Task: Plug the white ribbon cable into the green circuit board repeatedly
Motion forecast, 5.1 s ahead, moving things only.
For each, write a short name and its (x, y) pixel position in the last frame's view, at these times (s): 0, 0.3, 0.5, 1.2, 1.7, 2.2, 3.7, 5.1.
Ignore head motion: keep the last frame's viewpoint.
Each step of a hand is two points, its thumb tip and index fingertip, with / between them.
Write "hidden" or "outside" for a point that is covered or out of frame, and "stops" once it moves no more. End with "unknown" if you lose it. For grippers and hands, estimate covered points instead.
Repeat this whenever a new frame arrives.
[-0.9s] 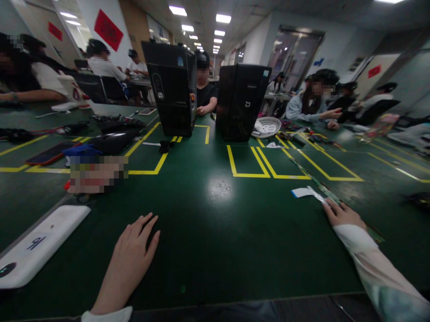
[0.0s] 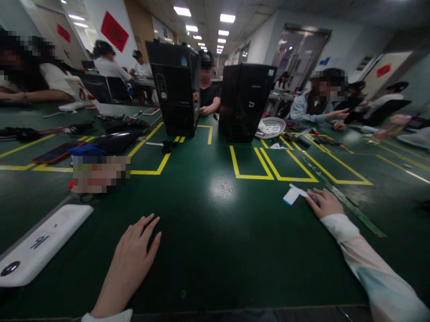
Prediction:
white ribbon cable: (294, 193) (245, 202) (215, 214) (189, 246) stops
long green circuit board: (333, 190) (333, 190) (333, 190) (333, 190) (333, 190) (331, 194) (302, 198) (193, 203)
right hand: (307, 198)/(308, 193) (261, 202)/(255, 195) (234, 212)/(226, 204) (224, 227)/(216, 207) (316, 187)/(334, 189) (310, 193)/(322, 194) (350, 215)/(346, 206) (236, 214)/(234, 204)

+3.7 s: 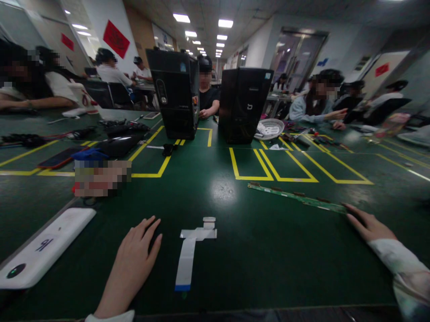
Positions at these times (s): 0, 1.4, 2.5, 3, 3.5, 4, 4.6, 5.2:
white ribbon cable: (189, 247) (189, 247) (192, 247) (205, 237) stops
long green circuit board: (301, 199) (192, 205) (195, 204) (197, 201) (195, 197) stops
left hand: (161, 236)/(158, 220) (162, 237)/(159, 220) (191, 247)/(203, 228) (219, 234)/(224, 220) (221, 238)/(224, 219) (223, 239)/(223, 218) (219, 232)/(224, 218) (220, 237)/(224, 218)
right hand: (351, 215)/(346, 206) (236, 216)/(233, 205) (228, 220)/(222, 208) (229, 221)/(223, 208) stops

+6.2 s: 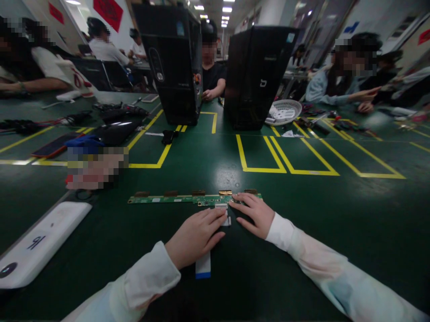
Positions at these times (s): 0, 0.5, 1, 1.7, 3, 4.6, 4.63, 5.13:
white ribbon cable: (205, 238) (204, 238) (203, 234) (204, 234) (308, 231) (328, 185) (328, 186) (329, 189)
long green circuit board: (196, 199) (195, 200) (195, 200) (197, 202) (327, 214) (354, 184) stops
left hand: (223, 234)/(229, 217) (218, 221)/(225, 210) (179, 234)/(183, 215) (156, 234)/(157, 218) stops
right hand: (238, 218)/(229, 204) (239, 215)/(230, 203) (237, 214)/(229, 202) (234, 223)/(221, 214) (336, 255)/(328, 231) (341, 189)/(347, 194) stops

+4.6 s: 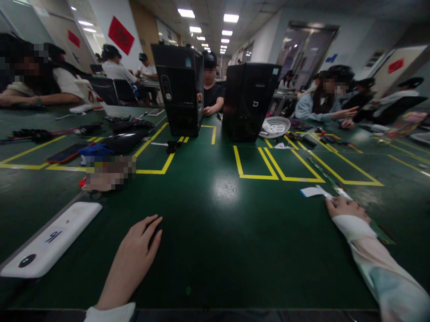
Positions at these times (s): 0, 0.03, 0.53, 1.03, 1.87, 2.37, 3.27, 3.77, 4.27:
white ribbon cable: (315, 191) (315, 192) (317, 195) (317, 195) (317, 195) (317, 196) (320, 199) (321, 200) (299, 200)
left hand: (161, 233)/(160, 218) (161, 233)/(160, 218) (161, 233)/(163, 218) (98, 196)/(102, 187) (97, 185)/(100, 176) (144, 196)/(152, 192) (158, 199)/(164, 197) stops

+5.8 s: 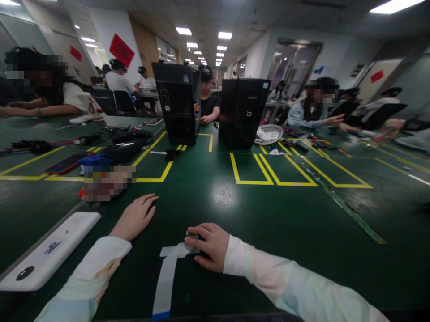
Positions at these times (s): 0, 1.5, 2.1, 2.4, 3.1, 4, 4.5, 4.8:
long green circuit board: (335, 198) (315, 198) (278, 199) (239, 201) (220, 204) (223, 204) stops
left hand: (156, 207)/(158, 198) (156, 209)/(158, 198) (156, 209)/(158, 198) (156, 209)/(159, 198) (155, 211)/(158, 199) (154, 211)/(159, 199) (107, 182)/(117, 176) (104, 180)/(109, 174)
right hand: (195, 263)/(184, 241) (354, 228)/(351, 224) (323, 219)/(313, 209) (280, 217)/(272, 203) (262, 219)/(255, 207) (267, 217)/(264, 201) stops

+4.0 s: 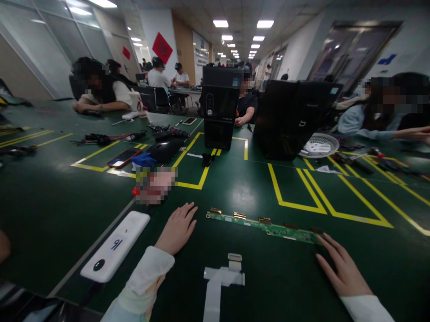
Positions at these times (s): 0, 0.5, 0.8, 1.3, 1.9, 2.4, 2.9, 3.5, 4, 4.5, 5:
white ribbon cable: (214, 288) (214, 288) (214, 288) (214, 288) (214, 288) (214, 288) (214, 288) (214, 288) (214, 288) (213, 291) (239, 280)
long green circuit board: (265, 227) (266, 228) (267, 229) (266, 228) (266, 228) (271, 229) (291, 246) (281, 255) (285, 258) (278, 245) (276, 248)
left hand: (194, 220)/(197, 208) (158, 188)/(164, 180) (155, 184)/(157, 178) (160, 184)/(161, 179) (163, 192)/(163, 186) (164, 192)/(163, 186) (203, 202)/(205, 196) (206, 206)/(206, 199) (206, 208)/(207, 200) (235, 296)/(248, 272) (269, 302)/(274, 273)
right hand: (319, 256)/(316, 235) (316, 255)/(314, 233) (316, 254)/(315, 234) (314, 254)/(313, 235) (313, 254)/(313, 236) (313, 255)/(313, 236) (311, 253)/(310, 236) (303, 238)/(295, 224) (303, 246)/(293, 233) (299, 247)/(288, 233) (287, 244)/(279, 230)

